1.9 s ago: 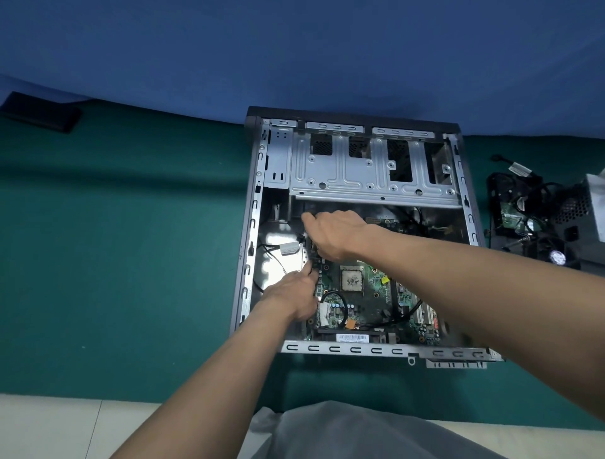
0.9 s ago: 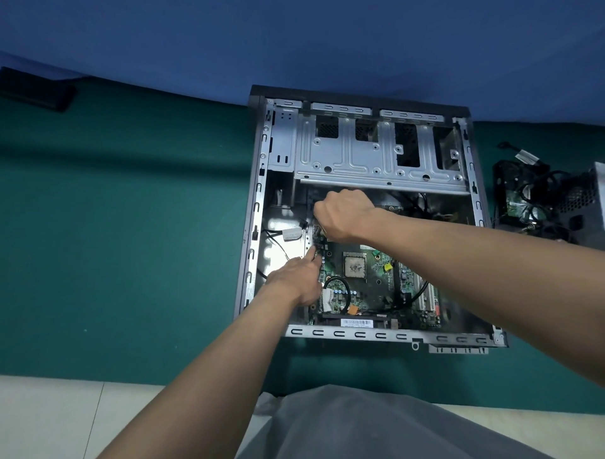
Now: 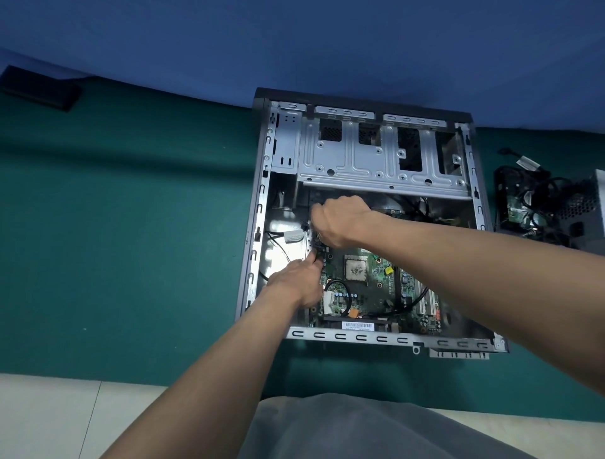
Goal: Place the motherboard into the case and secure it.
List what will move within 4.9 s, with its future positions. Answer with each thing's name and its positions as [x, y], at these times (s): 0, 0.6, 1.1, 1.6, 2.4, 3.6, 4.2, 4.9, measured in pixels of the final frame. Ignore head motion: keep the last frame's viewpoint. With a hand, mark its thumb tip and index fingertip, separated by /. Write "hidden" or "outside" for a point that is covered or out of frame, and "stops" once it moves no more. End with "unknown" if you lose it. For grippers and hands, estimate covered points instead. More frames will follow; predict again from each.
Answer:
slim silver screwdriver: hidden hidden hidden hidden [551, 245] [455, 257] [513, 241] [400, 241]
small metal screw: hidden hidden hidden hidden hidden hidden [474, 241] [369, 240]
left hand: [310, 286]/[323, 257] [312, 284]/[320, 263] [309, 289]/[318, 266] [303, 292]/[319, 262] [447, 279]/[427, 290] [427, 280]/[414, 283] [462, 241]/[467, 247] [369, 242]/[375, 241]
right hand: [322, 217]/[320, 215] [319, 220]/[323, 223] [312, 221]/[320, 228] [314, 230]/[319, 231] [517, 269]/[536, 264] [474, 276]/[460, 274] [477, 235]/[482, 237] [368, 240]/[369, 237]

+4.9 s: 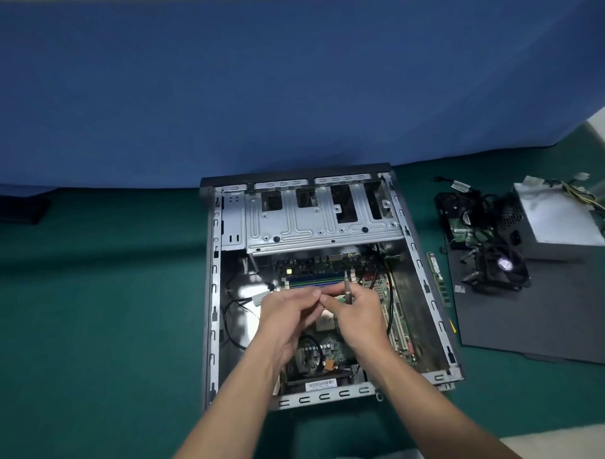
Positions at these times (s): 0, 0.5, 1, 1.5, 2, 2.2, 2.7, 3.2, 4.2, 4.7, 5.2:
slim silver screwdriver: [348, 291] [354, 283] [365, 273] [339, 275] [386, 294] [383, 290] [383, 287] [385, 286] [371, 272] [366, 272] hidden
left hand: [321, 296]/[326, 294] [323, 294]/[322, 289] [317, 299]/[318, 295] [319, 309]/[324, 307] [359, 281]/[357, 278] [358, 283]/[360, 276] [351, 294]/[357, 284] [350, 289]/[353, 287] [345, 300]/[348, 292] [350, 291]/[348, 287] [346, 292]/[348, 290]
right hand: [321, 295]/[319, 293] [349, 300]/[346, 301] [350, 292]/[352, 293] [330, 284]/[326, 287] [379, 302]/[383, 291] [374, 295]/[374, 287] [374, 293]/[368, 292] [375, 294]/[369, 290] [375, 281]/[372, 268] [372, 277]/[369, 264] [366, 279]/[363, 268]

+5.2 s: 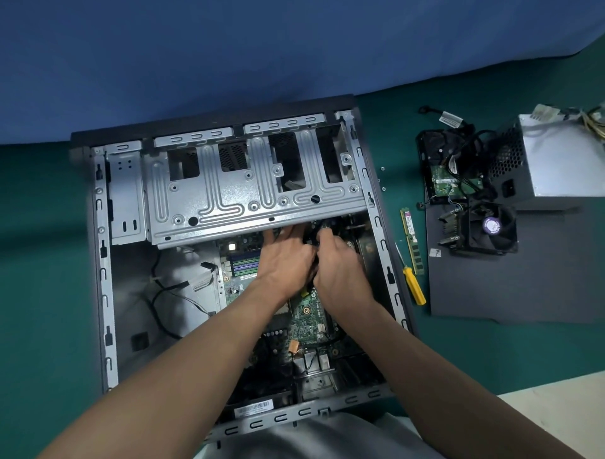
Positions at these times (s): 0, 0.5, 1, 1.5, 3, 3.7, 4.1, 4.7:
left hand: [302, 269]/[303, 267] [301, 264]/[305, 265] [307, 261]/[306, 239] [288, 304]/[275, 262] [283, 335]/[273, 317] [282, 334]/[275, 308] stops
right hand: [320, 259]/[318, 243] [325, 255]/[318, 238] [328, 245]/[323, 234] [326, 239]/[326, 243] [318, 252]/[317, 242] [317, 249]/[322, 237] [315, 247]/[324, 241] [320, 244]/[323, 244]

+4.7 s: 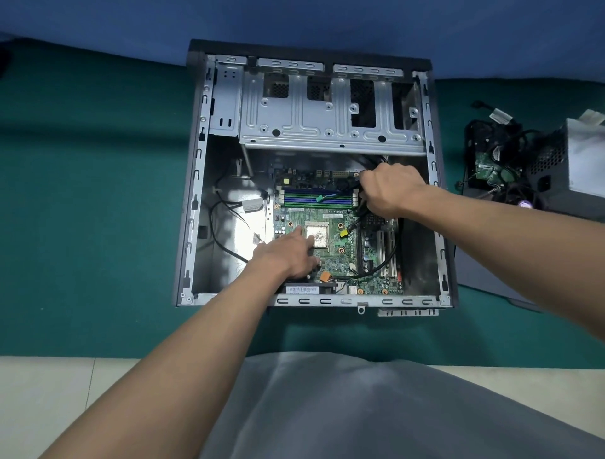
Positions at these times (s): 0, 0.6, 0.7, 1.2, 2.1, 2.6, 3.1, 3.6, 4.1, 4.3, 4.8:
slim silver screwdriver: hidden hidden hidden hidden [503, 232] [438, 235] [419, 225] [519, 182] [367, 185] [328, 188] [298, 226]
small metal screw: hidden hidden hidden hidden hidden [424, 250] [441, 226] [470, 185] [318, 186] [281, 194] hidden
left hand: [318, 258]/[314, 238] [319, 258]/[312, 242] [318, 258]/[313, 243] [318, 258]/[312, 242] [464, 225]/[428, 218] [456, 225]/[430, 228] [455, 224]/[429, 220] [437, 188]/[446, 178] [318, 189]/[328, 186] [280, 198]/[283, 196] [273, 252]/[276, 255]
right hand: [372, 185]/[373, 187] [363, 185]/[370, 192] [365, 185]/[369, 190] [363, 193]/[366, 190] [498, 233]/[509, 226] [440, 245]/[431, 250] [424, 237]/[419, 241] [475, 189]/[464, 177] [317, 197]/[318, 188] [279, 203]/[284, 200] [285, 246]/[285, 247]

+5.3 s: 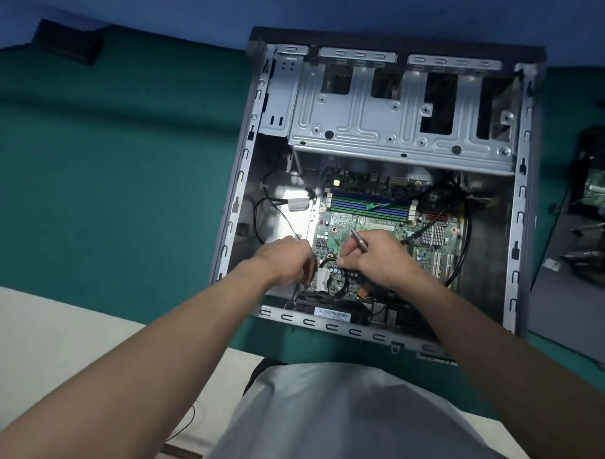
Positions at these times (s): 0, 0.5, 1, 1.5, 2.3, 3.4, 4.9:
slim silver screwdriver: [359, 241] [361, 237] [324, 271] [333, 261] [339, 255] [315, 271] hidden
left hand: [301, 279]/[307, 284] [302, 273]/[305, 276] [303, 270]/[305, 269] [301, 270]/[301, 272] [309, 276]/[308, 275] [300, 269]/[304, 271] [302, 266]/[302, 272]
right hand: [339, 261]/[342, 259] [341, 234]/[352, 243] [325, 269]/[331, 269] [319, 272]/[322, 272] [327, 262]/[328, 264] [312, 273]/[318, 277] [315, 267]/[317, 282]

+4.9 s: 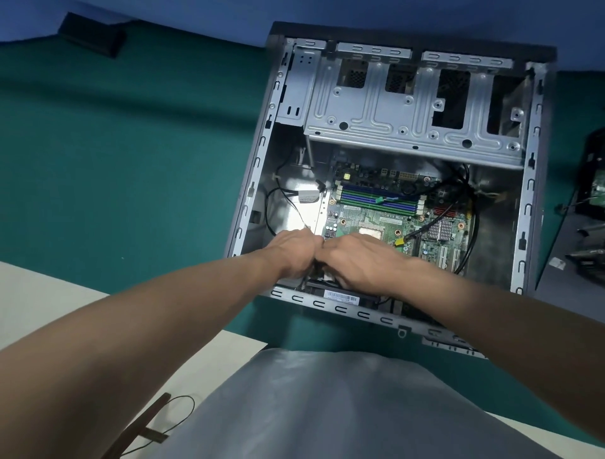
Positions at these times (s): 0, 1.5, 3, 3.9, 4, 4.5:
left hand: [310, 256]/[310, 262] [320, 265]/[315, 256] [317, 265]/[316, 260] [315, 265]/[315, 261] [315, 265]/[314, 260] [309, 261]/[313, 255]
right hand: [324, 254]/[326, 269] [332, 256]/[338, 262] [333, 254]/[343, 271] [335, 249]/[345, 264] [335, 250]/[344, 263] [319, 255]/[336, 264]

